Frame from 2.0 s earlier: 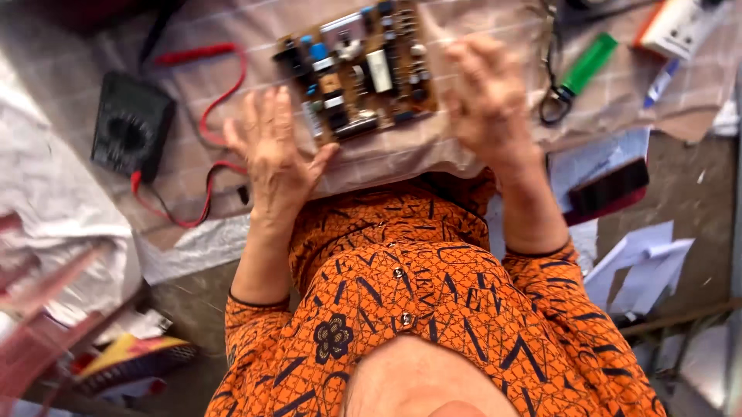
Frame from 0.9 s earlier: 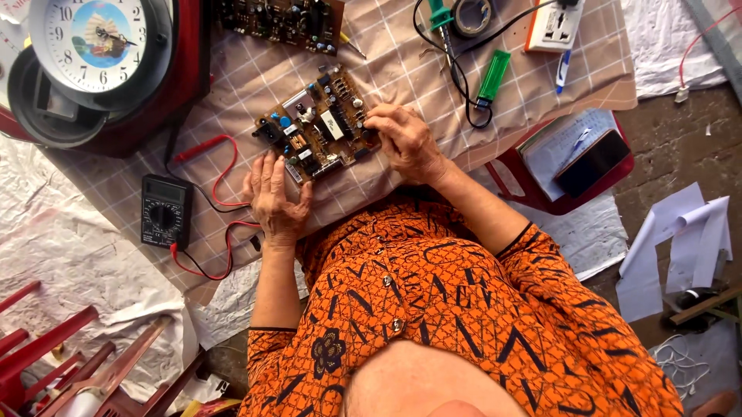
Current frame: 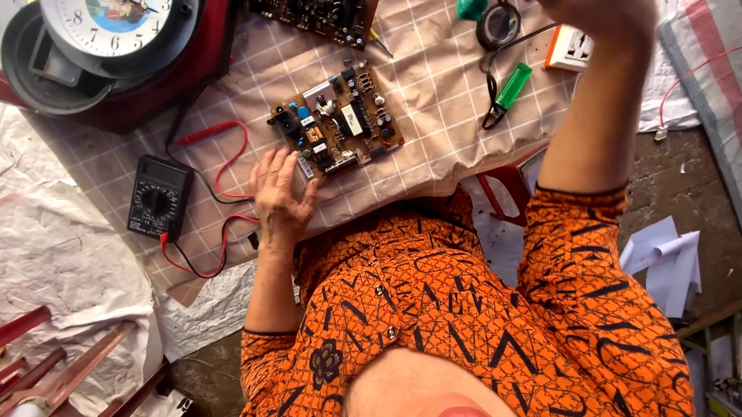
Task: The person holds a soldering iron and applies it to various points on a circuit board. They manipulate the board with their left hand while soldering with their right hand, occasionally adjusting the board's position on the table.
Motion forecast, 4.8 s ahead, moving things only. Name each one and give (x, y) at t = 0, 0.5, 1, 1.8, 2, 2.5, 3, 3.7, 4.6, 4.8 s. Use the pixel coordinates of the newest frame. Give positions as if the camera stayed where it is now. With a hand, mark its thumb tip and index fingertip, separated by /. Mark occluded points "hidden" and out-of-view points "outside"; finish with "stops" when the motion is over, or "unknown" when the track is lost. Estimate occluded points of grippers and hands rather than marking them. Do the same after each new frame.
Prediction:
green-handled soldering iron: (465, 72) (481, 118) (407, 69) (462, 64) (458, 59) (448, 54) (450, 52) (461, 66) (462, 74) (467, 76)
brown circuit board with white transformer: (337, 120) (337, 120) (337, 120) (324, 112) (320, 107) (319, 103) (323, 102) stops
left hand: (313, 177)/(292, 154) (421, 119)/(412, 84) (348, 93)/(352, 74) (279, 114)/(264, 93) (272, 110)/(261, 91) stops

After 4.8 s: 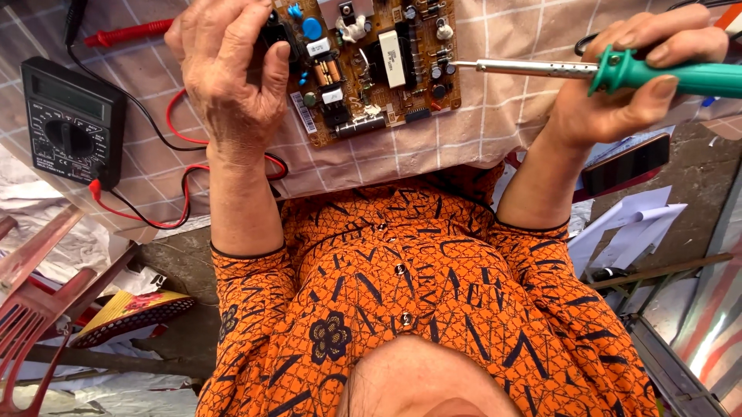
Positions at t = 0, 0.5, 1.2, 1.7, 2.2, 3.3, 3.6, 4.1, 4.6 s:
green-handled soldering iron: (624, 73) (603, 81) (587, 112) (610, 110) (596, 96) (587, 98) (602, 93) (605, 91) (611, 83)
brown circuit board with white transformer: (371, 60) (373, 62) (378, 65) (387, 61) (380, 61) stops
left hand: (280, 46)/(267, 3) (282, 47)/(269, 5) (289, 42)/(276, 10) (299, 32)/(283, 27) (324, 57)/(286, 9) (300, 55)/(266, 7) (302, 48)/(274, 2) (306, 54)/(280, 13) (306, 55)/(280, 14)
right hand: (670, 72)/(657, 58) (625, 99)/(635, 57) (589, 131)/(577, 86) (624, 117)/(605, 92) (611, 102)/(590, 79) (601, 101)/(582, 76) (615, 93)/(594, 74) (624, 90)/(601, 72) (636, 77)/(606, 63)

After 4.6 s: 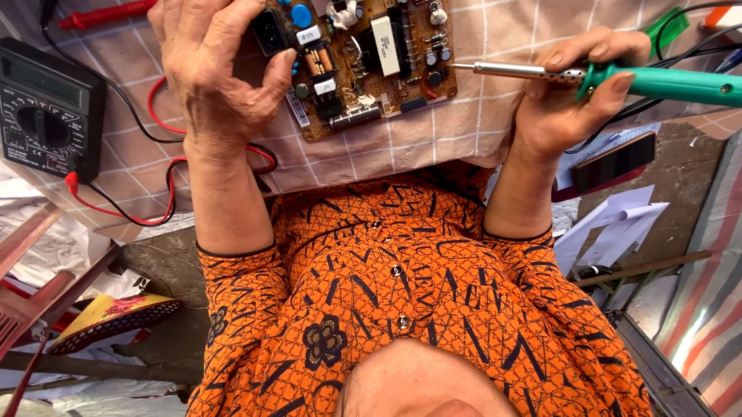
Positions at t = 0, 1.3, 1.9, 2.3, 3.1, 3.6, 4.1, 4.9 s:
green-handled soldering iron: (603, 79) (590, 79) (586, 80) (600, 90) (582, 90) (569, 95) (545, 105) (542, 108)
left hand: (291, 45)/(263, 1) (294, 45)/(260, 4) (291, 46)/outside (292, 49)/(251, 19) (288, 50)/(258, 41) (291, 50)/(256, 39) (291, 47)/(259, 44) (289, 53)/(258, 46)
right hand: (628, 73)/(598, 59) (603, 76)/(580, 61) (600, 78)/(580, 61) (627, 88)/(602, 76) (601, 88)/(581, 73) (582, 102)/(567, 75) (543, 117)/(539, 89) (538, 116)/(541, 91)

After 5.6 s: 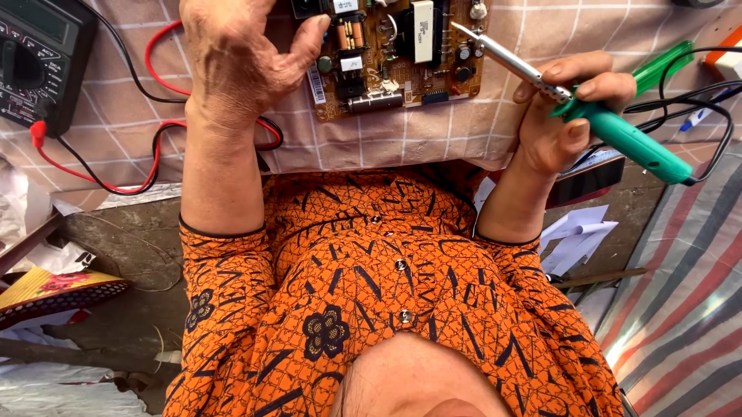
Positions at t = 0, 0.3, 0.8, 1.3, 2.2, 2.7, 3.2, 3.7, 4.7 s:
green-handled soldering iron: (582, 110) (575, 107) (574, 108) (577, 109) (567, 105) (577, 107) (581, 110) (574, 104) (526, 151)
left hand: (316, 20)/(284, 6) (320, 20)/(286, 2) (318, 16)/(287, 0) (319, 17)/(286, 2) (316, 17)/(284, 7) (351, 50)/(358, 9) (395, 109)/(386, 38) (351, 8)/outside (349, 19)/outside
right hand: (580, 123)/(586, 93) (574, 120)/(578, 92) (577, 118)/(579, 91) (576, 121)/(581, 92) (573, 121)/(571, 89) (587, 125)/(582, 92) (592, 129)/(585, 95) (573, 121)/(578, 90) (524, 177)/(522, 141)

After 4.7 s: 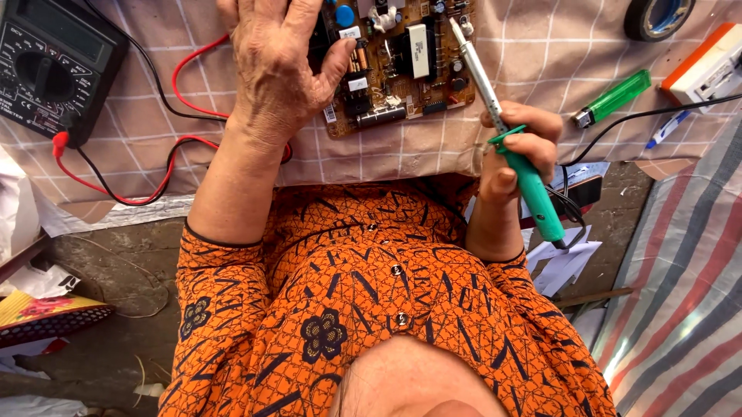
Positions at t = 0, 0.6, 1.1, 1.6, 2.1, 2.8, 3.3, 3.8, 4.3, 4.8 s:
green-handled soldering iron: (512, 151) (533, 113) (535, 115) (540, 113) (544, 119) (564, 122) (570, 114) (576, 129) (578, 92) (622, 9)
brown circuit board with white transformer: (395, 53) (397, 44) (398, 42) (396, 43) (391, 53) (391, 81) (394, 82) (392, 86) (360, 98) (384, 83)
left hand: (351, 38)/outside (351, 30)/outside (351, 27)/outside (350, 29)/outside (346, 43)/outside (283, 13)/(299, 11) (279, 27)/(307, 25) (288, 24)/(306, 21) (262, 23)/(280, 17) (280, 18)/(301, 8)
right hand: (512, 173)/(509, 143) (544, 128)/(534, 103) (545, 127)/(538, 104) (547, 124)/(543, 103) (555, 130)/(550, 107) (585, 131)/(575, 108) (586, 119)/(576, 98) (588, 132)/(579, 112) (602, 88)/(580, 73) (645, 6)/outside

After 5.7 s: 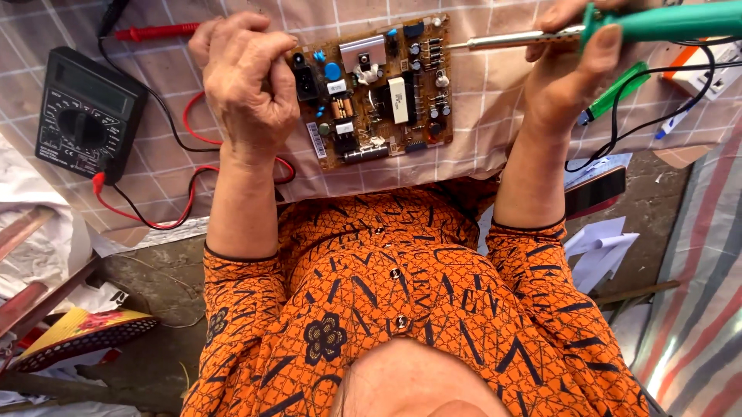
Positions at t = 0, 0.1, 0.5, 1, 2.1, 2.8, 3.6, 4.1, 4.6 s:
green-handled soldering iron: (609, 30) (620, 30) (593, 15) (613, 13) (622, 24) (586, 33) (529, 72) (539, 49) (531, 43)
right hand: (612, 29)/(604, 4) (627, 34)/(590, 13) (593, 16)/(580, 2) (603, 6)/outside (620, 12)/outside (580, 38)/(577, 13) (515, 84)/(512, 63) (533, 54)/(529, 33) (524, 45)/(518, 24)

